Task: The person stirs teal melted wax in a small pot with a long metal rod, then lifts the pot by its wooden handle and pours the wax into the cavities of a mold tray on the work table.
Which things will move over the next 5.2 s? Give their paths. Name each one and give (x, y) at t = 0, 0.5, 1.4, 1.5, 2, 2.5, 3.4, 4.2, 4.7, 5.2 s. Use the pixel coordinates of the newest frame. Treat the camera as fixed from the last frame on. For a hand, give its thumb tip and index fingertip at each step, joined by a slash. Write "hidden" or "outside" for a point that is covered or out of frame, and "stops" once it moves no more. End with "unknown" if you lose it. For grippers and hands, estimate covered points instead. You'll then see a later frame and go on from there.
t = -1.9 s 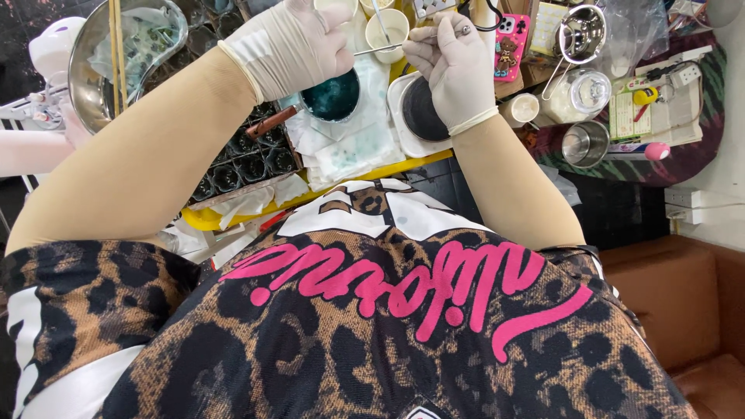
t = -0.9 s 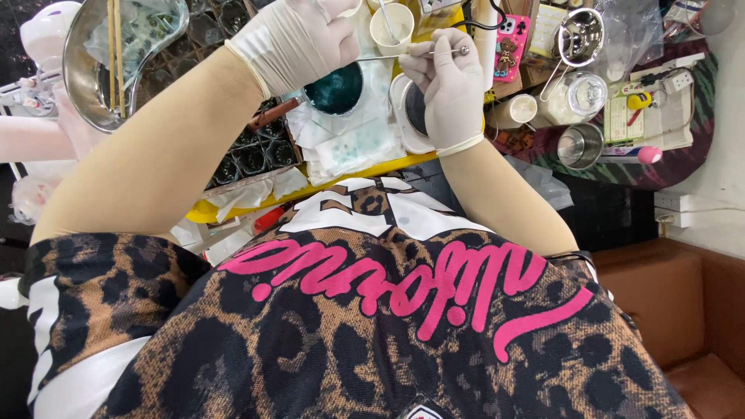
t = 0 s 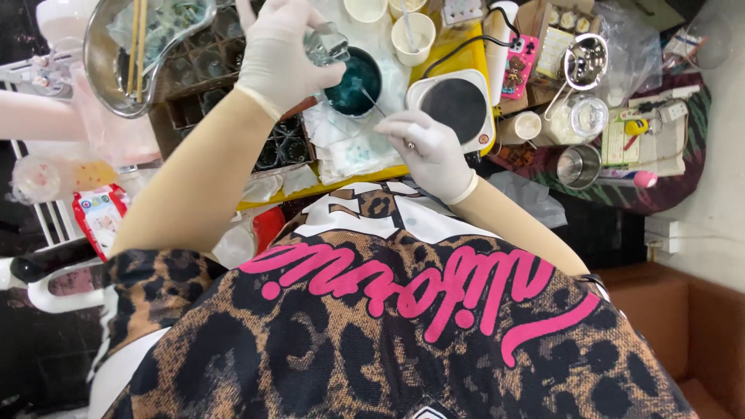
long thin metal stirring rod: (383, 113) (353, 114) (355, 116) (356, 113) (360, 115) (365, 116) (365, 115) (366, 115) (365, 115) (385, 114)
small fluted glass cup: (326, 47) (141, 108) (184, 113) (182, 107) (180, 109) (183, 107) (221, 110) stops
left hand: (334, 72)/(320, 39) (174, 112)/(141, 98) (210, 112)/(187, 106) (214, 115)/(183, 102) (209, 129)/(200, 122) (210, 122)/(198, 130) (175, 118)/(170, 114) (181, 115)/(178, 119) (229, 117)/(211, 100) (288, 110)/(330, 117)
right hand: (390, 137)/(381, 129) (392, 139)/(379, 134) (387, 152)/(378, 146) (388, 151)/(378, 145) (390, 150)/(381, 145) (393, 151)/(385, 146) (393, 148)/(385, 143) (394, 147)/(386, 142) (390, 146)/(384, 141) (398, 156)/(392, 148)

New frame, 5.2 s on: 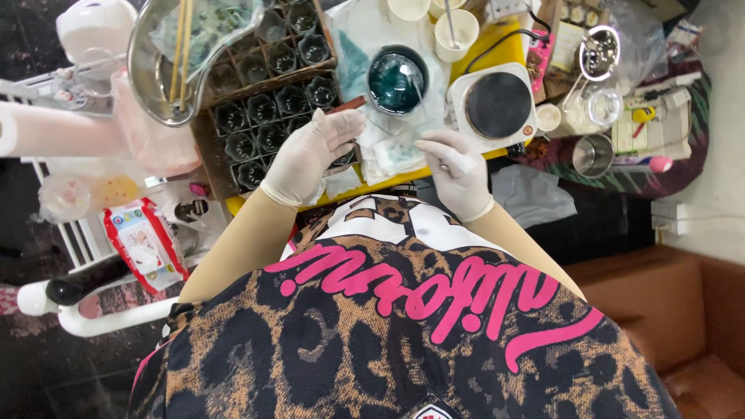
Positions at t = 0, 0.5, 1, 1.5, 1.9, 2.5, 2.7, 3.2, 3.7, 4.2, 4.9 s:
long thin metal stirring rod: (424, 111) (471, 141) (485, 127) (483, 137) (417, 104) stops
crumpled white wipe: (281, 192) (281, 192) (281, 192) (281, 192) (281, 192) (309, 173) (303, 171) (355, 192) (343, 175) (341, 165) (347, 168)
left hand: (316, 109)/(355, 115) (347, 120)/(380, 126) (356, 134)/(378, 128) (359, 144)/(378, 133) (315, 156)/(336, 137) (249, 236)/(278, 198) (258, 221)/(287, 179) (261, 176)/(333, 131) (258, 157)/(347, 136) (291, 152)/(353, 127) (346, 145)/(333, 131)
right hand: (427, 151)/(421, 143) (443, 191)/(433, 178) (443, 177)/(437, 159) (450, 185)/(444, 160) (430, 184)/(418, 171) (343, 169)/(333, 165) (350, 166)/(338, 163) (385, 164)/(369, 164) (370, 143)/(355, 115) (356, 158)/(340, 145) (358, 152)/(346, 148)

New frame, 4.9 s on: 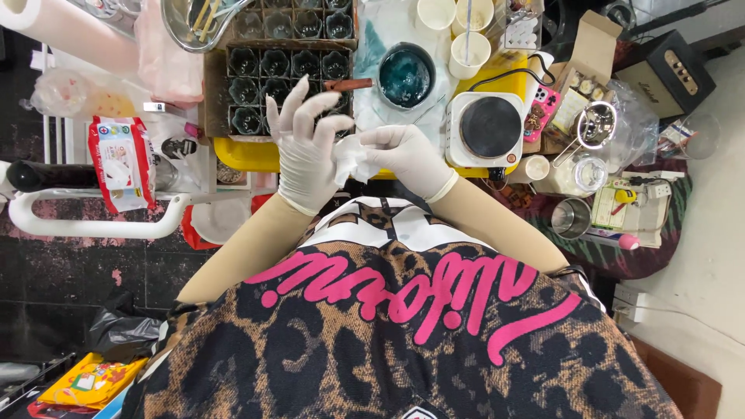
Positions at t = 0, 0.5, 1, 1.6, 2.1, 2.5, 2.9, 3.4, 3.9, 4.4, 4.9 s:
crumpled white wipe: (353, 161) (344, 155) (250, 132) hidden hidden hidden hidden hidden hidden hidden outside
large stainless steel pot: (570, 218) (570, 218) (570, 218) (570, 218) (570, 218) (570, 218) (570, 218) (651, 152) (697, 129) outside outside
left hand: (356, 142)/(348, 123) (336, 158)/(338, 143) (260, 149)/(262, 137) (287, 149)/(274, 131) (514, 170)/(525, 151) (515, 179)/(512, 172) (514, 161)/(513, 153) (494, 153)/(494, 148) (500, 148)/(499, 143) (507, 145)/(507, 140) (527, 127)/(533, 117)
right hand: (364, 152)/(353, 146) (351, 163)/(353, 143) (369, 167)/(358, 146) (458, 186)/(450, 175) (533, 211)/(524, 206) (523, 203)/(516, 200) (486, 193)/(481, 196) (501, 194)/(495, 197) (515, 196)/(522, 192) (526, 197)/(530, 186) (575, 214)/(570, 200)

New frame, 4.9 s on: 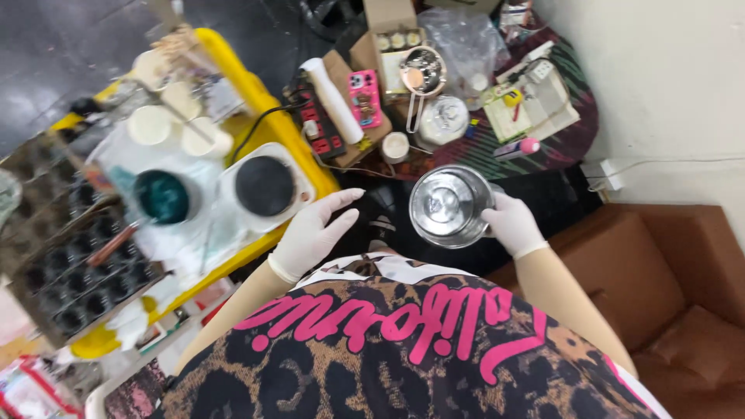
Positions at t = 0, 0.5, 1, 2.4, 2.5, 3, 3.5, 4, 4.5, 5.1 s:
large stainless steel pot: (451, 206) (415, 143) (380, 104) (381, 104) (382, 103) (389, 98) (388, 94) (395, 95) stops
small wax pot with wooden handle: (164, 197) (164, 197) (164, 197) (164, 197) (164, 197) (164, 197) (164, 197) (164, 197) (273, 153) (267, 163)
left hand: (354, 216)/(359, 195) (283, 211)/(290, 194) (280, 224)/(288, 203) (281, 229)/(288, 209) (283, 228)/(289, 208) (283, 231)/(289, 211) (271, 225)/(271, 204) (251, 193)/(230, 172) (256, 184)/(236, 189) (256, 192)/(236, 204)
right hand: (481, 215)/(470, 201) (461, 135)/(447, 129) (425, 99)/(412, 96) (419, 98)/(409, 98) (421, 100)/(409, 99) (426, 92)/(418, 92) (423, 81)/(415, 77) (486, 112)/(479, 104) (482, 157)/(475, 151) (446, 181)/(439, 177)

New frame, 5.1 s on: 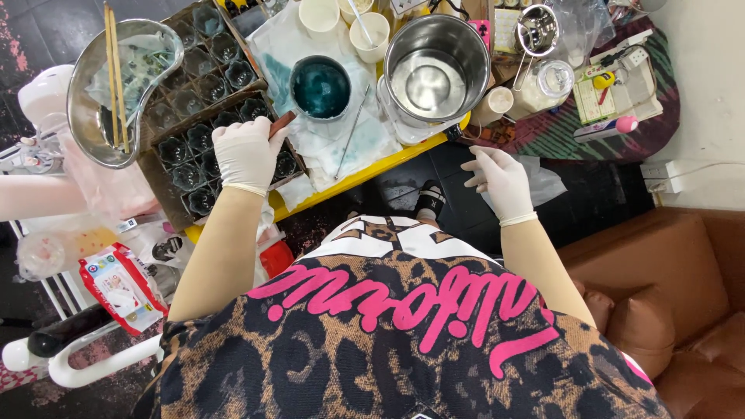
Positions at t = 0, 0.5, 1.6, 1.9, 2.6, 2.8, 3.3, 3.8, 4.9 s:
small wax pot with wooden handle: (320, 87) (297, 75) (445, 44) (442, 48) (438, 52) (439, 54) (443, 55) (415, 85) (415, 85)
left hand: (287, 131)/(265, 139) (262, 126)/(238, 135) (389, 94)/(367, 98) (389, 92)/(370, 97) (388, 92)/(371, 95) (388, 89)/(372, 91) (394, 87)/(378, 81) (326, 65)/(338, 52) (276, 133)/(242, 90)
right hand: (481, 153)/(472, 149) (451, 170)/(442, 169) (522, 73)/(524, 51) (503, 64)/(512, 27) (498, 67)/(503, 35) (499, 69)/(503, 36) (498, 73)/(502, 35) (500, 62)/(503, 27) (479, 113)/(482, 94)

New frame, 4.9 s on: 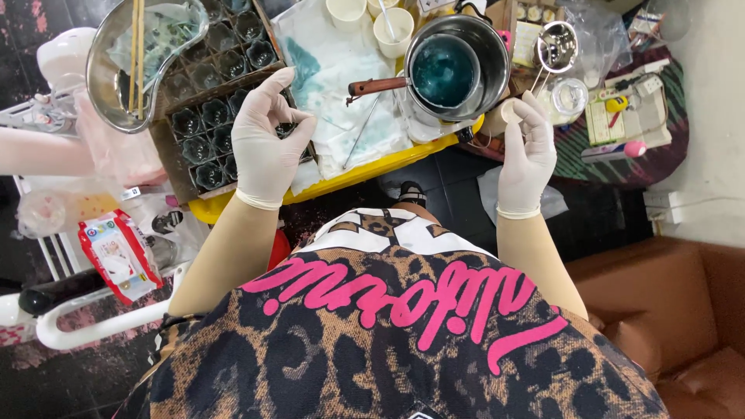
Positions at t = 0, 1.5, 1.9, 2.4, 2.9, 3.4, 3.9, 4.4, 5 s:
long thin metal stirring rod: (362, 128) (362, 128) (362, 128) (362, 128) (362, 128) (362, 128) (371, 147) (381, 139) (403, 153)
teal-stained white paper towel: (367, 137) (367, 137) (367, 137) (367, 137) (367, 137) (367, 137) (348, 175) (357, 187) (371, 181)
left hand: (314, 120)/(290, 73) (452, 104)/(484, 91) (458, 110)/(500, 92) (436, 119)/(395, 49) (320, 141)/(290, 107) (269, 167)/(248, 130) (255, 151)/(284, 143) (299, 155)/(316, 148) (356, 184)/(352, 171)
right hand: (510, 124)/(516, 106) (518, 122)/(548, 76) (520, 120)/(548, 75) (543, 122)/(554, 93) (407, 193)/(399, 182) (349, 177)/(342, 167) (359, 184)/(346, 174) (374, 177)/(359, 168) (410, 183)/(397, 175)

